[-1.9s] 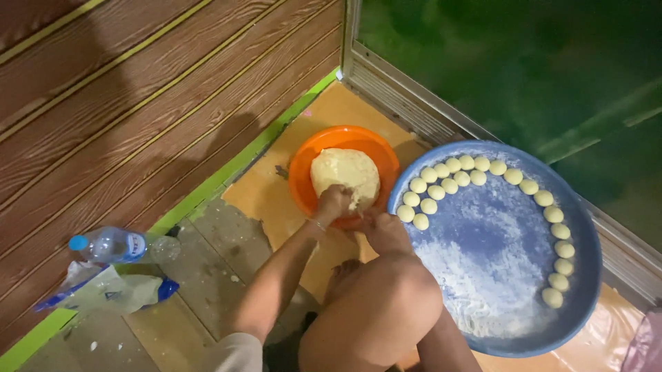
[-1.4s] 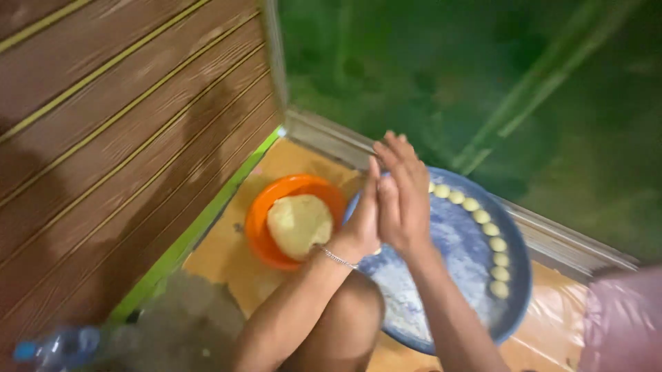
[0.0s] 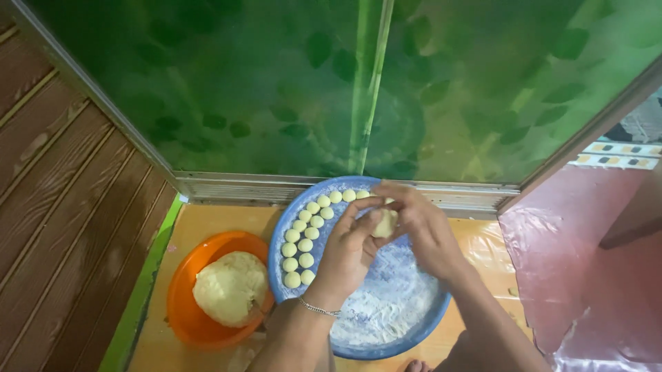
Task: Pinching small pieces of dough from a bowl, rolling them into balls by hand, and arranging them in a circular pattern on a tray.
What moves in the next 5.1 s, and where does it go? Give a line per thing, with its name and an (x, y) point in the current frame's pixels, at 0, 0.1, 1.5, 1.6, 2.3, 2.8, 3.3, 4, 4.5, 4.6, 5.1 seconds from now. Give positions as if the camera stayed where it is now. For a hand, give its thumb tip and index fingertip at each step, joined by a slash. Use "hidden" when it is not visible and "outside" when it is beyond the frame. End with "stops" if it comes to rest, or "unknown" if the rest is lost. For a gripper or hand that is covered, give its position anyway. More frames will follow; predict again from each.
small piece of pale dough: (385, 222) (380, 226) (404, 230) (403, 228) (402, 230) (401, 231) hidden hidden (389, 222) (392, 217) (397, 223)
left hand: (379, 211)/(385, 196) (372, 210)/(374, 200) (374, 231)/(389, 231) (372, 233)/(385, 234) (253, 297)/(245, 297) (354, 202)/(372, 196) (349, 207)/(405, 202) (358, 214)/(399, 201) (388, 217)/(402, 220) (386, 212)/(403, 223) (387, 220)/(395, 218)
right hand: (404, 213)/(376, 188) (363, 252)/(365, 204) (386, 233)/(398, 228) (391, 230)/(401, 224) (455, 192)/(455, 209) (404, 216)/(402, 180) (381, 232)/(373, 189) (371, 245)/(357, 202) (388, 243)/(390, 204) (395, 235)/(394, 208) (396, 231)/(395, 199)

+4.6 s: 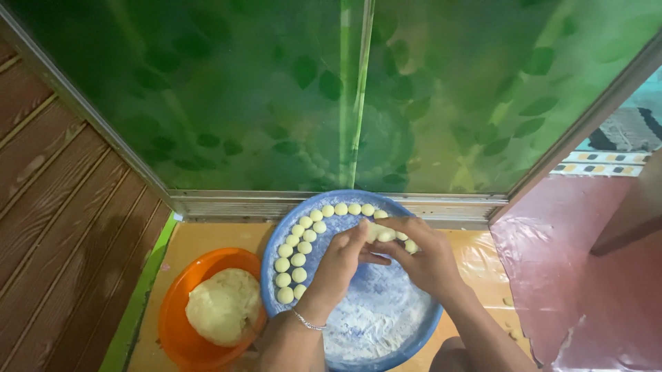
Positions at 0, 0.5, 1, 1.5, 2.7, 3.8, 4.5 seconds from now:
small piece of pale dough: (378, 232) (383, 238) (385, 236) (391, 240) hidden hidden (363, 228)
left hand: (371, 229)/(389, 238) (373, 236)/(381, 233) (374, 240)/(376, 232) (374, 243)/(381, 238) (256, 320)/(249, 324) (343, 223)/(402, 221) (360, 216)/(368, 211)
right hand: (381, 250)/(380, 224) (382, 246)/(380, 215) (377, 250)/(373, 224) (382, 244)/(379, 233) (413, 218)/(403, 208) (375, 241)/(373, 202) (371, 222)/(358, 200)

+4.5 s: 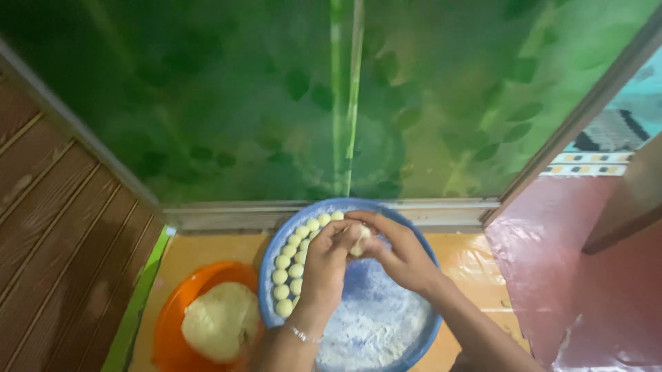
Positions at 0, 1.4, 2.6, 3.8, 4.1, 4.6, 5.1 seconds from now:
small piece of pale dough: (359, 241) (371, 246) (373, 250) (366, 249) (363, 244) (365, 249) (367, 248)
left hand: (356, 229)/(363, 223) (375, 249)/(374, 232) (365, 243)/(365, 228) (358, 241)/(363, 235) (364, 249)/(362, 231) (369, 248)/(360, 235) (372, 252)/(363, 232)
right hand: (366, 234)/(353, 212) (373, 246)/(383, 276) (370, 247)/(382, 284) (378, 236)/(372, 266) (372, 232)/(372, 267) (376, 232)/(373, 278) (372, 233)/(374, 278)

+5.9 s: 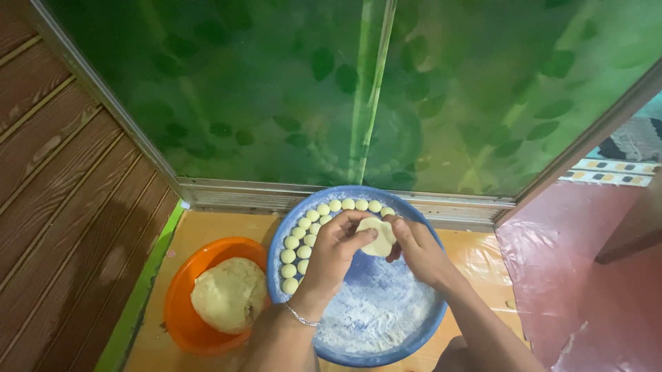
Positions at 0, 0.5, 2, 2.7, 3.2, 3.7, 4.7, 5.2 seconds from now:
left hand: (378, 232)/(376, 221) (377, 232)/(372, 224) (384, 238)/(374, 213) (384, 240)/(371, 206) (375, 238)/(364, 203) (388, 240)/(378, 215) (379, 236)/(370, 209) (385, 242)/(376, 213)
right hand: (393, 220)/(385, 256) (390, 224)/(383, 262) (391, 220)/(390, 269) (402, 249)/(390, 270) (389, 237)/(381, 271) (385, 225)/(380, 267) (392, 234)/(393, 268) (401, 227)/(399, 260)

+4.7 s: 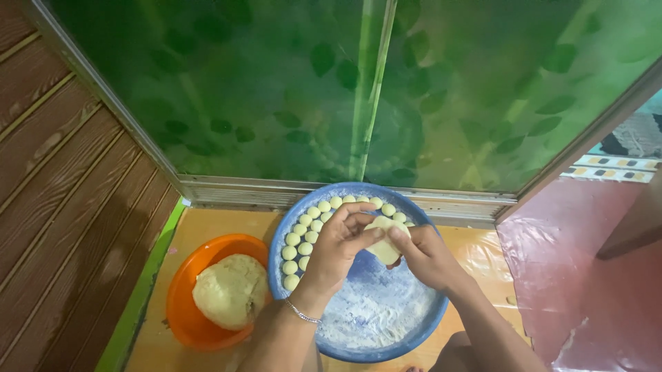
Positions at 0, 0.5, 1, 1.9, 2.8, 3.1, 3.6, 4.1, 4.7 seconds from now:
left hand: (382, 232)/(373, 205) (388, 238)/(379, 209) (394, 239)/(390, 226) (397, 240)/(394, 227) (384, 230)/(386, 231) (382, 230)/(385, 227) (385, 238)/(385, 225) (389, 236)/(389, 227) (380, 229)/(386, 231)
right hand: (395, 231)/(395, 265) (403, 224)/(401, 257) (399, 226)/(402, 256) (399, 232)/(399, 264) (390, 239)/(395, 257) (398, 232)/(400, 261) (398, 227)/(387, 223) (410, 220)/(394, 219) (390, 243)/(392, 228)

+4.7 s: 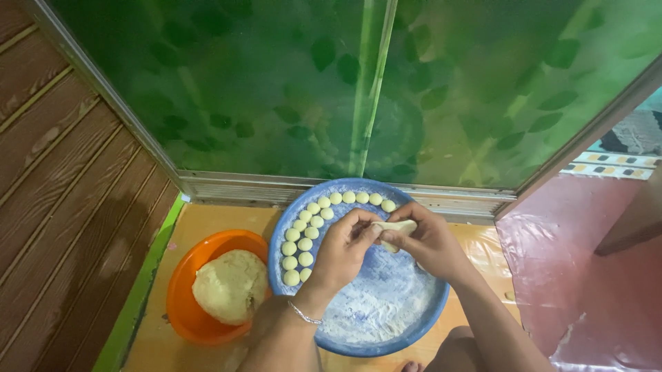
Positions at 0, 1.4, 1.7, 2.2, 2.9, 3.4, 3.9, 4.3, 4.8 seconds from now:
small piece of pale dough: (394, 231) (408, 229) (401, 239) (405, 256) (404, 230) (375, 221) (372, 219) (386, 227) (384, 221)
left hand: (378, 227)/(383, 228) (234, 263)/(230, 260) (245, 298)/(235, 292) (278, 265)/(276, 262) (402, 225)/(403, 222) (381, 207)/(374, 206) (368, 197)/(369, 202) (378, 206)/(384, 207) (387, 214)/(386, 203)
right hand: (388, 240)/(390, 226) (422, 243)/(411, 217) (409, 240)/(403, 228) (414, 242)/(405, 237) (417, 233)/(412, 225) (385, 211)/(387, 201) (381, 224)/(380, 204) (396, 226)/(390, 231) (389, 226)/(394, 241)

